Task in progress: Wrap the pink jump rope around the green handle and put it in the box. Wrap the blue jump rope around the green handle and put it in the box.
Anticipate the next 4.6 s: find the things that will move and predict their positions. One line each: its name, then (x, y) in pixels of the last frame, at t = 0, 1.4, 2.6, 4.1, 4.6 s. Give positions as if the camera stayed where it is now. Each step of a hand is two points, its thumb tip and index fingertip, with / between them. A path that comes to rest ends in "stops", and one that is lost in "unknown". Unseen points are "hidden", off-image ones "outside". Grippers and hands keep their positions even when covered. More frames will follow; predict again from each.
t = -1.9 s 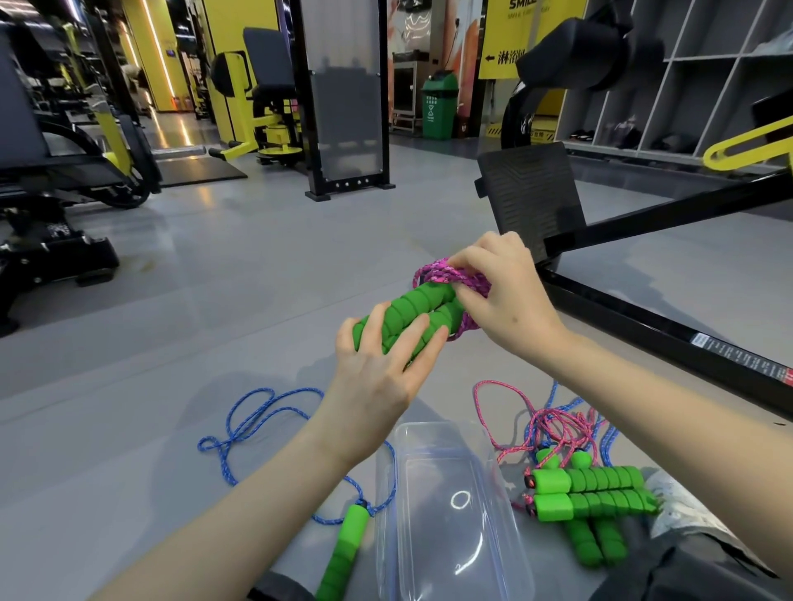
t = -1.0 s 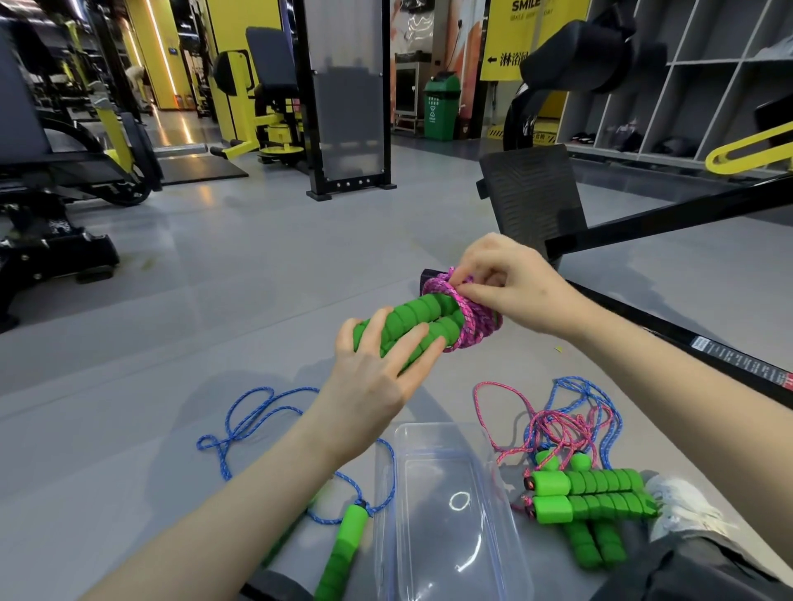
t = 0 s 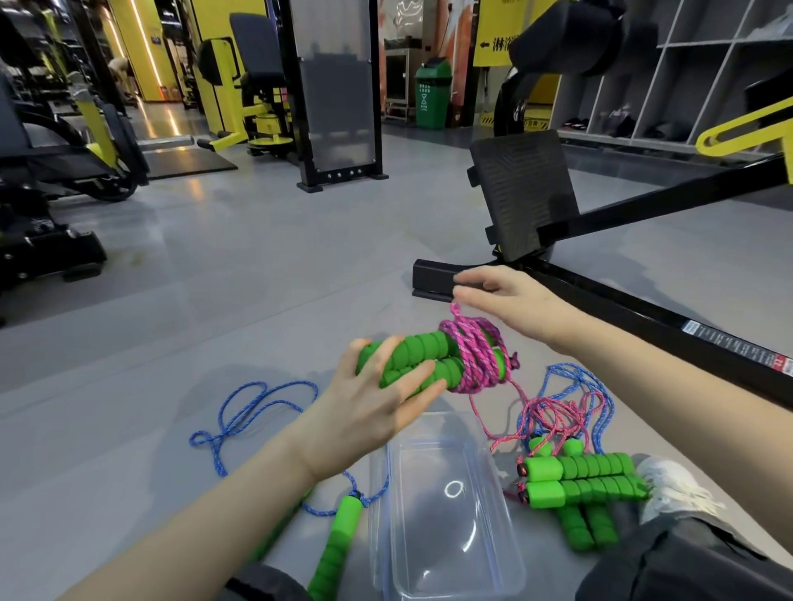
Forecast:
pink jump rope with green handles: (436, 358) (416, 480) (401, 484) (408, 495) (408, 495)
blue jump rope with green handles: (322, 514) (322, 514) (322, 514) (266, 510) (274, 505)
left hand: (401, 376)/(438, 366) (457, 537)/(453, 517) (434, 521)/(411, 477) (298, 592)/(295, 546) outside/(302, 541)
right hand: (451, 298)/(446, 283) (439, 459)/(403, 453) (423, 483)/(395, 448) (317, 498)/(278, 482) (320, 501)/(284, 480)

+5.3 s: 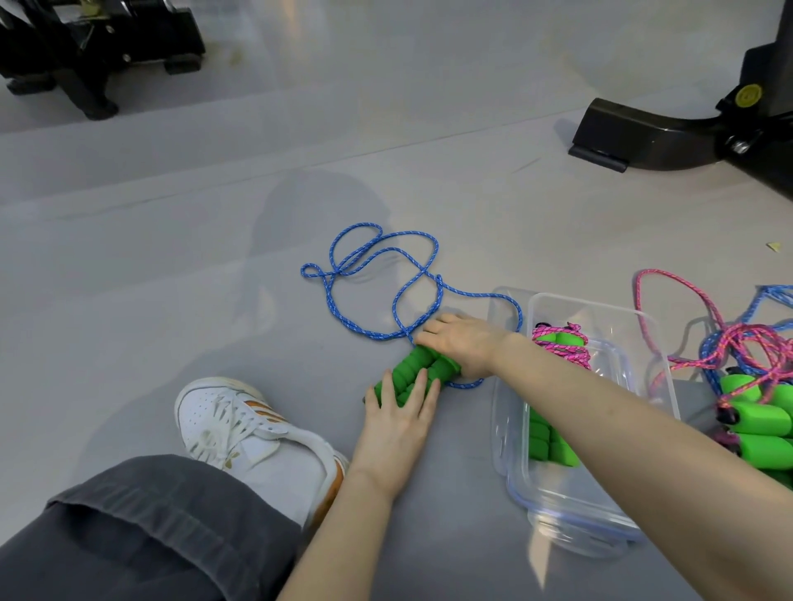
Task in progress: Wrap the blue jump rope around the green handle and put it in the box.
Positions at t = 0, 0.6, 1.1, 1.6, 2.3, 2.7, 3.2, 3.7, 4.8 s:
blue jump rope with green handles: (419, 372) (433, 372) (494, 167) (667, 27) outside (659, 15) (521, 52) (587, 54) (648, 91)
left hand: (393, 437)/(414, 398) (400, 439)/(443, 382) (445, 196)/(496, 183) (603, 22)/(671, 38) (491, 17)/(551, 2) (591, 37)/(627, 42) (472, 70)/(533, 57) (513, 91)/(562, 84) (544, 150)/(641, 113)
right hand: (442, 374)/(414, 336) (464, 380)/(438, 342) (552, 211)/(520, 130) (703, 160)/(702, 118) outside outside outside outside (754, 175)/(719, 204)

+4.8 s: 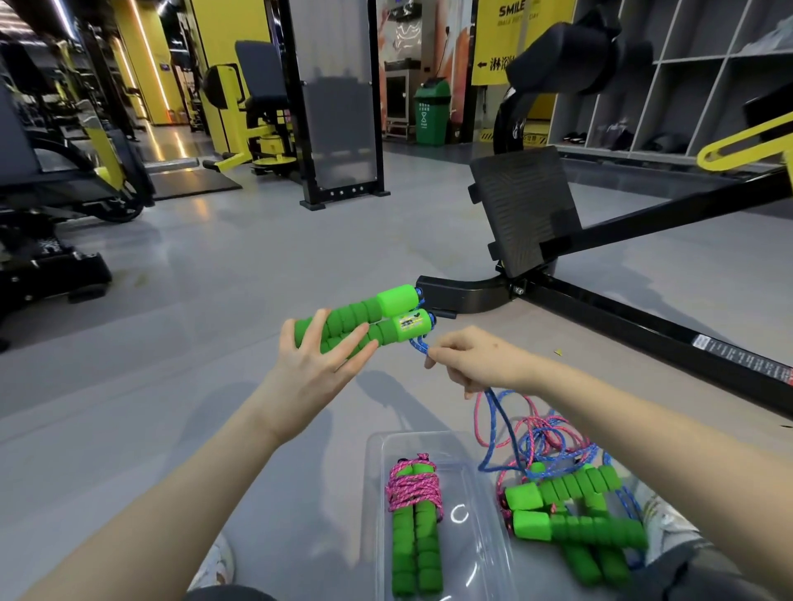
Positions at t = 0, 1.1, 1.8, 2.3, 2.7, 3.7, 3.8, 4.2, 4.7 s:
blue jump rope with green handles: (365, 321) (453, 316) (394, 339) (486, 359) (400, 289) (491, 365) (493, 359) (428, 307) (379, 302)
left hand: (317, 362)/(365, 332) (397, 346)/(445, 327) (346, 370)/(389, 348) (435, 381)/(474, 370) (346, 336)/(394, 298) (447, 385)/(481, 373) (447, 376)/(483, 366) (375, 340)/(420, 316) (331, 335)/(369, 307)
right hand: (431, 353)/(425, 369) (459, 314)/(461, 310) (437, 341)/(461, 354) (483, 288)/(503, 314) (461, 308)/(442, 329) (465, 281)/(500, 312) (483, 275)/(507, 312) (470, 313)/(488, 329) (434, 330)/(440, 356)

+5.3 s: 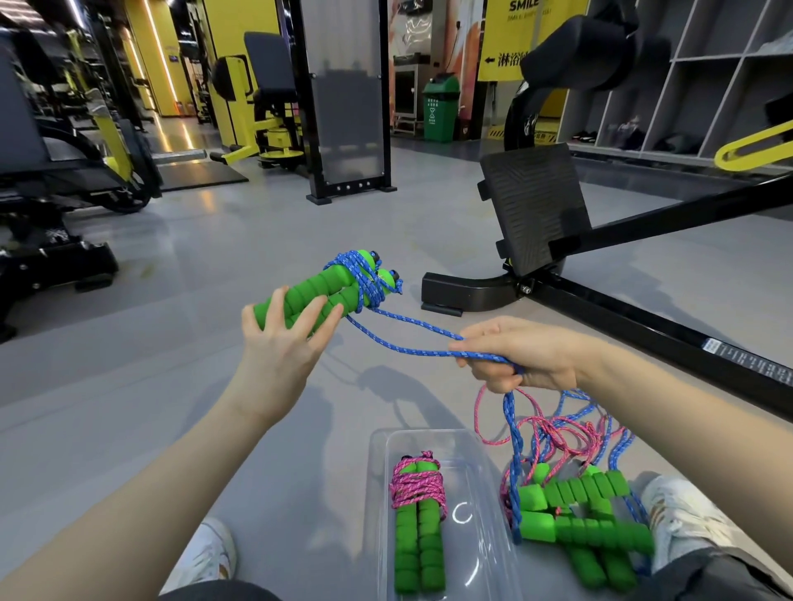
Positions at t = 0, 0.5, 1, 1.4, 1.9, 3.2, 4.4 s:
blue jump rope with green handles: (326, 292) (334, 306) (419, 369) (488, 350) (429, 309) (393, 344) (433, 310)
left hand: (278, 345)/(322, 299) (280, 359)/(327, 311) (377, 385)/(411, 373) (437, 369)/(476, 357) (361, 333)/(419, 312) (336, 378)/(386, 347) (364, 344)/(423, 313)
right hand: (444, 342)/(460, 367) (479, 355)/(507, 382) (485, 277)/(492, 297) (519, 284)/(526, 314) (474, 311)/(481, 325) (474, 313)/(491, 321) (506, 249)/(469, 287)

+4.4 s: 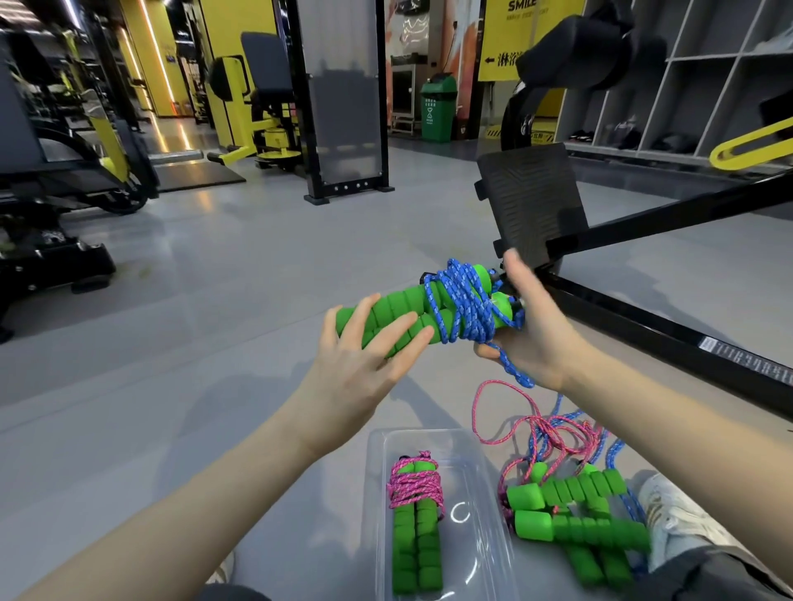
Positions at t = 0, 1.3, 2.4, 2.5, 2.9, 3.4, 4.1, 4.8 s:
blue jump rope with green handles: (429, 310) (411, 309) (392, 311) (401, 312) (419, 303) (417, 304) (417, 309) (418, 303)
left hand: (360, 345)/(419, 314) (346, 345)/(401, 309) (341, 344)/(394, 313) (354, 349)/(405, 316) (385, 326)/(422, 307) (386, 323)/(422, 307) (383, 330)/(420, 311) (377, 328)/(414, 307)
right hand: (501, 249)/(465, 287) (471, 318)/(481, 335) (441, 328)/(431, 321) (441, 316)/(435, 314) (462, 282)/(452, 266) (454, 292)/(465, 282) (462, 292)/(468, 288) (468, 279)/(460, 272)

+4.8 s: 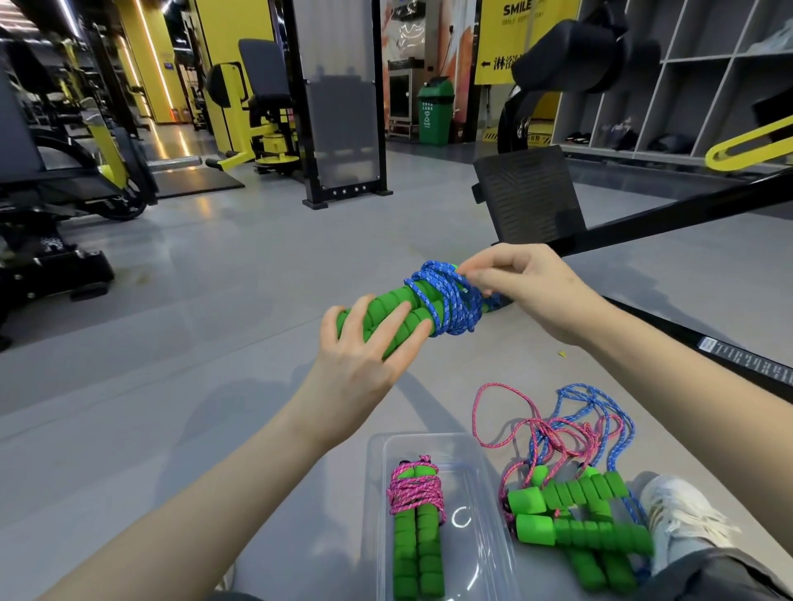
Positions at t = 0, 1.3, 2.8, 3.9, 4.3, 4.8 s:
blue jump rope with green handles: (415, 307) (429, 388) (457, 512) (465, 509) (464, 520) (463, 526)
left hand: (374, 333)/(412, 311) (403, 425)/(441, 393) (425, 490)/(438, 484) (468, 557)/(456, 481) (464, 576)/(456, 485) (473, 578)/(461, 489)
right hand: (465, 282)/(457, 276) (477, 397)/(459, 357) outside/(430, 525) (464, 572)/(467, 531) (462, 511)/(459, 456) (457, 529)/(459, 476)

